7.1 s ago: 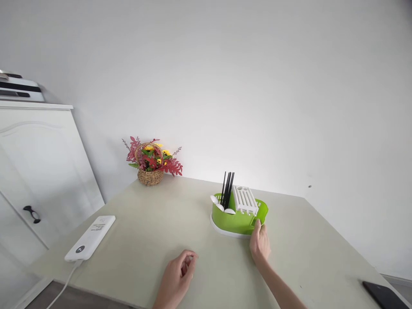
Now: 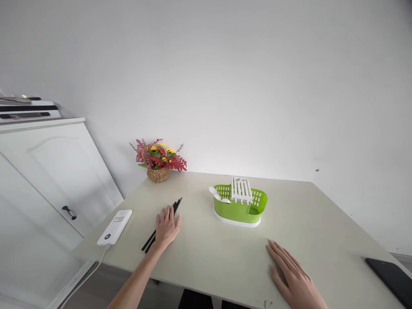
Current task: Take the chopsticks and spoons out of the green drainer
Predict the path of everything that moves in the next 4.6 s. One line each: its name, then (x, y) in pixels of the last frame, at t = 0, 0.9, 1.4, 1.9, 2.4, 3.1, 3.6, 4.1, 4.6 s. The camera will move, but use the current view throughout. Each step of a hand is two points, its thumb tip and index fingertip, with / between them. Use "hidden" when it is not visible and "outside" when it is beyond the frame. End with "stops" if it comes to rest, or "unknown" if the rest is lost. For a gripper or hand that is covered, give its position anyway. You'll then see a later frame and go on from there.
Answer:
bunch of black chopsticks: (162, 226) (167, 219) (161, 229) (167, 223) stops
left hand: (179, 217)/(172, 207) (182, 211)/(176, 203) (179, 217)/(171, 208) (180, 215)/(173, 206) (219, 189)/(225, 186) (228, 184)/(231, 192) (231, 195)/(229, 197) (234, 203)/(231, 198) (233, 196)/(230, 197)

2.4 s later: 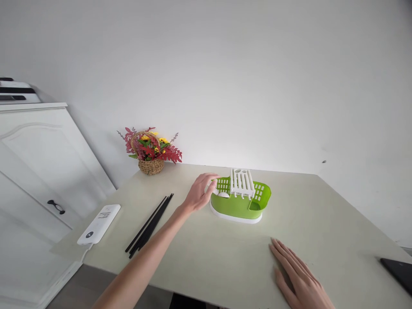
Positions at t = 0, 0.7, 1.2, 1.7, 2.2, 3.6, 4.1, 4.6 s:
bunch of white spoons: (218, 192) (222, 192) (220, 191) (220, 191) (220, 188) (208, 164) (191, 187) (175, 209)
left hand: (215, 182)/(222, 179) (226, 177)/(228, 186) (228, 190)/(226, 191) (232, 199)/(229, 192) (231, 191)/(228, 192) (202, 141)/(200, 154) unknown

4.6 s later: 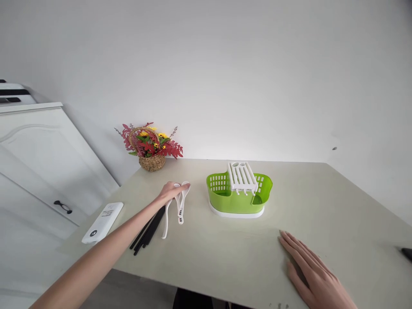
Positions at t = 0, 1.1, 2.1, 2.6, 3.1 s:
green drainer with white rack: (239, 194) (239, 194) (239, 194) (240, 195) (207, 174)
bunch of white spoons: (177, 204) (186, 211) (185, 219) stops
left hand: (189, 184)/(179, 193) (196, 195)/(190, 197) (212, 171)/(210, 165) (267, 194)/(259, 172) (211, 167)/(214, 154)

